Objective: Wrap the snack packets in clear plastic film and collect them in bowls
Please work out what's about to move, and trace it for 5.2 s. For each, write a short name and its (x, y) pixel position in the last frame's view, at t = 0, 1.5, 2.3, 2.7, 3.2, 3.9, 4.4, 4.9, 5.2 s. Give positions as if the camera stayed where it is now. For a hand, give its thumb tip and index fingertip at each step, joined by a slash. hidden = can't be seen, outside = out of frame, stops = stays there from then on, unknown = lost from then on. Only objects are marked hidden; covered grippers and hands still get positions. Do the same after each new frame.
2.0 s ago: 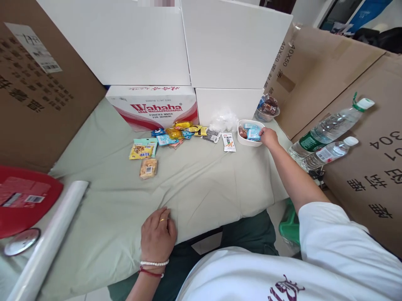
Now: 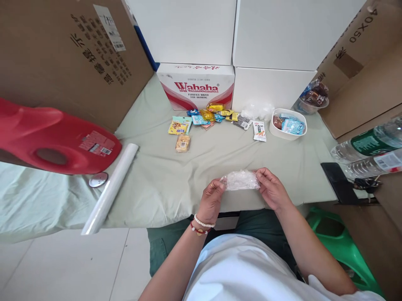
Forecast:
clear plastic film sheet: (241, 180) (225, 180) (225, 178) (222, 180) (228, 182) (229, 178) (221, 177) (225, 182) (235, 182)
left hand: (224, 185)/(221, 189) (213, 183)/(207, 174) (216, 182)/(212, 184) (207, 188)/(199, 183) (211, 176)/(209, 181) (204, 172)/(207, 176) (185, 178)/(185, 178) (209, 163)/(206, 160) (213, 162)/(213, 164)
right hand: (258, 172)/(258, 176) (240, 180)/(242, 182) (236, 177)/(238, 163) (240, 170)/(244, 164) (247, 177)/(247, 177) (223, 176)/(215, 176) (254, 188)/(246, 191) (252, 190)/(244, 195) (265, 191)/(257, 193)

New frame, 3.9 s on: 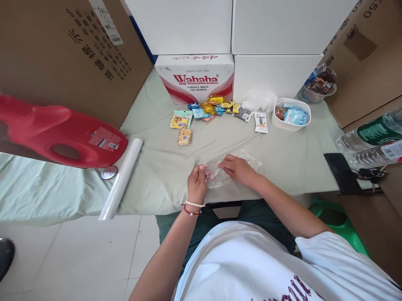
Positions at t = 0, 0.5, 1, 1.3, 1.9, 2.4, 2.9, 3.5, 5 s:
blue snack packets: (219, 110) (219, 110) (219, 110) (219, 110) (219, 110) (219, 110) (219, 110) (219, 108) (277, 143)
left hand: (205, 164)/(208, 168) (187, 169)/(187, 170) (210, 155)/(207, 152) (214, 154)/(215, 156) (213, 167)/(214, 157) (210, 166)/(206, 154) (209, 170)/(202, 156) stops
right hand: (224, 168)/(217, 167) (254, 179)/(247, 182) (252, 181)/(244, 185) (265, 181)/(257, 184) (239, 180)/(236, 166) (273, 173)/(262, 169) (250, 164)/(243, 164) (220, 108)/(219, 109) (279, 136)/(282, 142)

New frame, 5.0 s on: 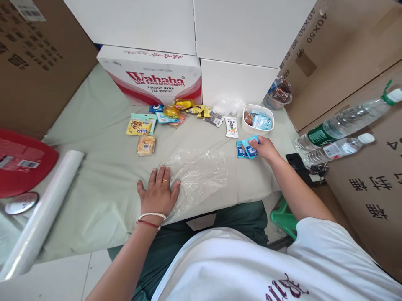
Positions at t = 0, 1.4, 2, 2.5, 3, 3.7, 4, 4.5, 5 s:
blue snack packets: (247, 148) (227, 140) (171, 117) (163, 131) (222, 142) (216, 185) (213, 183) (209, 187) (207, 185)
light blue snack packet: (166, 118) (166, 118) (162, 117) (160, 132) (222, 142) (215, 183) (210, 167) (208, 170) (207, 184)
right hand: (249, 141)/(252, 147) (229, 145)/(231, 144) (169, 121)/(170, 119) (166, 133)/(166, 130) (229, 146)/(225, 140) (223, 187)/(222, 184) (215, 173)/(216, 171) (208, 175)/(208, 173) (211, 191)/(211, 176)

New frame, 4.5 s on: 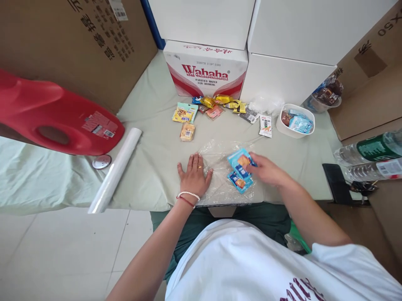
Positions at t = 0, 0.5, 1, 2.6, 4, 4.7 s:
blue snack packets: (241, 179) (236, 177) (231, 166) (227, 167) stops
light blue snack packet: (242, 162) (236, 176) (230, 165) (227, 167) stops
left hand: (210, 169)/(202, 155) (210, 170)/(202, 156) (210, 170)/(202, 156) (208, 169)/(200, 155) (203, 195)/(208, 187) (206, 181)/(214, 171)
right hand: (241, 167)/(241, 166) (240, 183)/(241, 169) (235, 168)/(233, 168) unknown

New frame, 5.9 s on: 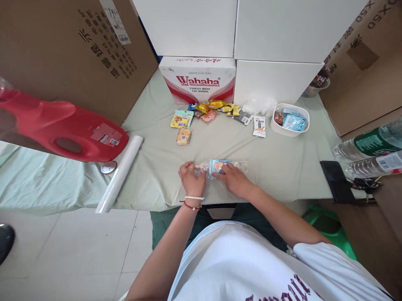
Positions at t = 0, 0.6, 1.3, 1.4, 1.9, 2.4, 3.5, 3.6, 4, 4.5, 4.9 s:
clear plastic film sheet: (220, 169) (229, 169) (213, 166) (213, 165) (223, 161) (294, 112) (284, 115) (279, 117) (288, 119) stops
blue snack packets: (219, 168) (220, 166) (213, 166) (212, 165) (223, 162) (294, 112) (285, 115) (279, 117) (288, 119) stops
light blue snack packet: (219, 168) (220, 166) (213, 166) (212, 165) (223, 162) (294, 112) (285, 115) (279, 117) (288, 119) stops
clear plastic film sheet: hidden hidden hidden hidden hidden hidden hidden hidden (261, 106) (248, 173) (231, 187)
left hand: (206, 169)/(201, 168) (229, 181)/(232, 167) (224, 185)/(228, 171) (216, 188)/(223, 179) (193, 179)/(197, 176) (195, 180)/(198, 176) (195, 181)/(198, 177) (195, 181)/(198, 177) (194, 182)/(198, 177) (194, 173)/(200, 173) (227, 190)/(225, 185)
right hand: (222, 178)/(213, 176) (244, 168)/(247, 163) (217, 161)/(216, 162) (212, 165)/(215, 163) (226, 166)/(222, 162) (298, 106)/(304, 101) (287, 122)/(283, 118) (283, 117)/(280, 114) (265, 104)/(266, 105) (250, 168)/(250, 165) (240, 177)/(241, 178)

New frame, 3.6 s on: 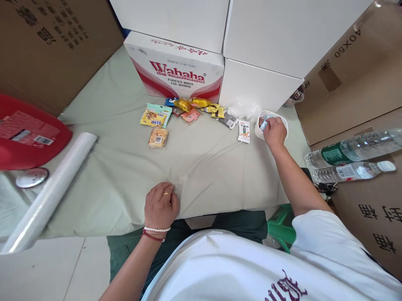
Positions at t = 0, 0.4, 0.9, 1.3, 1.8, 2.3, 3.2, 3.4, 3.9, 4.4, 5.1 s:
clear plastic film sheet: (265, 125) (273, 129) stops
blue snack packets: (265, 125) (273, 129) stops
light blue snack packet: (265, 125) (273, 129) stops
clear plastic film sheet: hidden (247, 111) (234, 183) (216, 200) (210, 190) (207, 191) (206, 181) (210, 179) (197, 174) (202, 181) (207, 177)
left hand: (172, 193)/(177, 187) (172, 193)/(177, 187) (172, 187)/(179, 184) (212, 205)/(209, 197) (186, 193)/(182, 194) (176, 199)/(171, 186) (187, 190)/(189, 192) (190, 191)/(192, 190) (164, 176)/(170, 185) (178, 186)/(181, 184) (188, 180)/(188, 165)
right hand: (268, 125)/(264, 121) (251, 110)/(252, 111) (236, 178)/(236, 175) (226, 190)/(227, 190) (233, 181)/(232, 180) (235, 182)/(233, 181) (242, 174)/(242, 171) (221, 179)/(220, 185) (212, 179)/(214, 181) (218, 177)/(222, 179) (228, 186)/(230, 183)

